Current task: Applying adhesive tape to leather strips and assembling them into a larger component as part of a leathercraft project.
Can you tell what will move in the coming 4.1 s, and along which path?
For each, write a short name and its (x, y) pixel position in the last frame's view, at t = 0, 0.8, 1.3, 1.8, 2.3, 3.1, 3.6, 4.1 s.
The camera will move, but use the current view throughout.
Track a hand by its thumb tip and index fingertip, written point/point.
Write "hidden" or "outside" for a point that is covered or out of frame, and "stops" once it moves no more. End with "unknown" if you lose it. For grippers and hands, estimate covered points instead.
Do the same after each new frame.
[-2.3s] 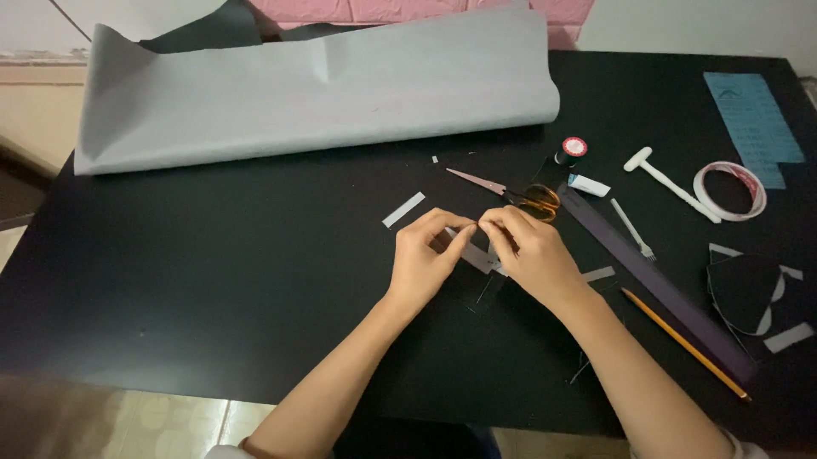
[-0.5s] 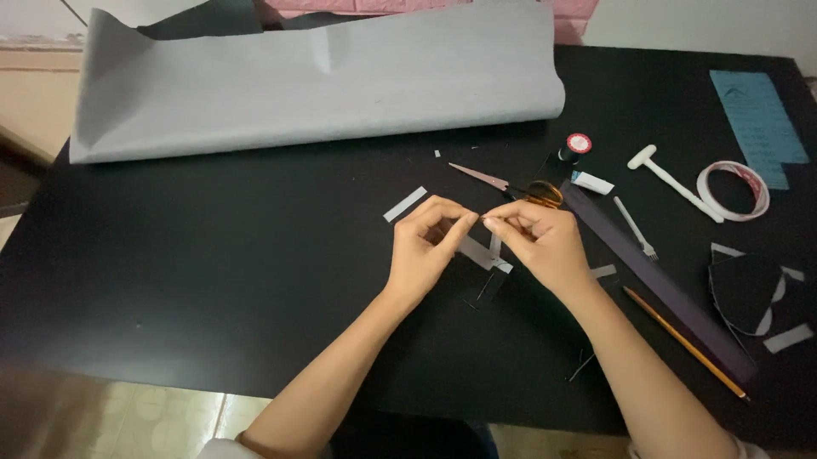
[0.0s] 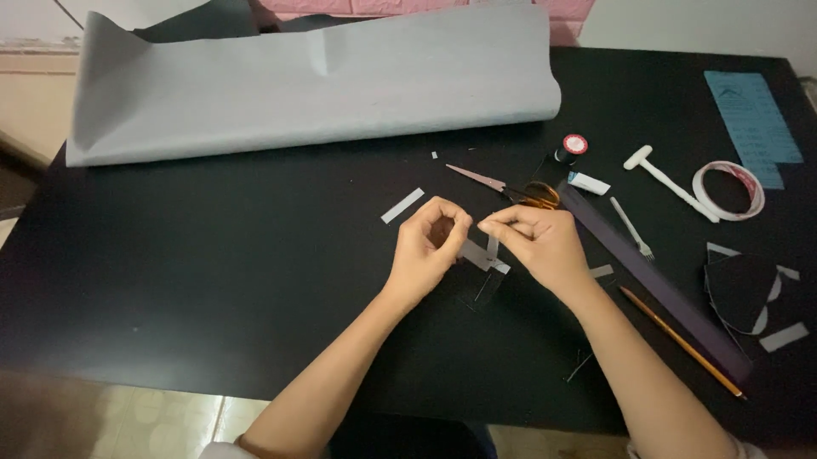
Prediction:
orange-handled scissors: (513, 191) (513, 191) (513, 191) (513, 192) (525, 213) (493, 235) stops
black thread: (475, 224) (483, 220) (475, 208) (451, 206) (432, 187) (440, 191) stops
left hand: (469, 221)/(470, 227) (480, 227)/(479, 214) (467, 212)/(469, 210) (444, 202)/(440, 193) (424, 193)/(404, 161) stops
right hand: (487, 226)/(482, 225) (488, 219)/(481, 224) (507, 194)/(500, 198) (535, 206)/(538, 197) (510, 228)/(523, 243) (491, 258)/(512, 274) stops

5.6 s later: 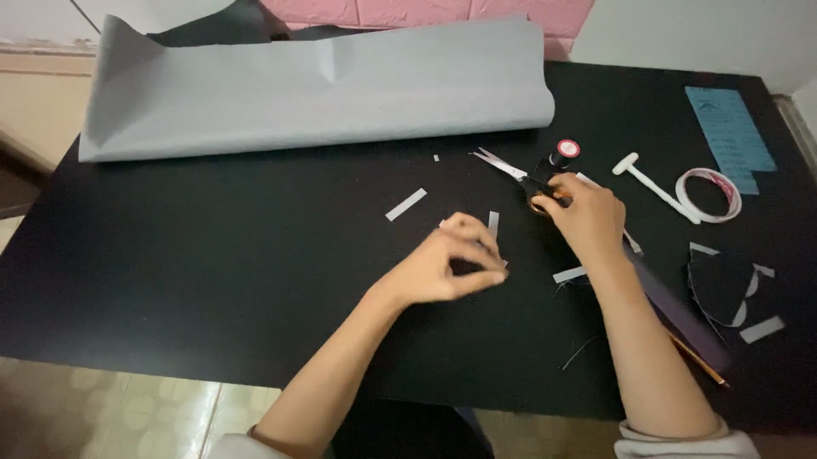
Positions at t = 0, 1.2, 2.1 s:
joined gray leather strips: (493, 227) (471, 213) (425, 197)
left hand: (503, 281)/(505, 278) (447, 209)/(442, 204) (403, 198)/(406, 192)
right hand: (535, 198)/(550, 184) (550, 194)/(551, 191) (493, 225)/(492, 223)

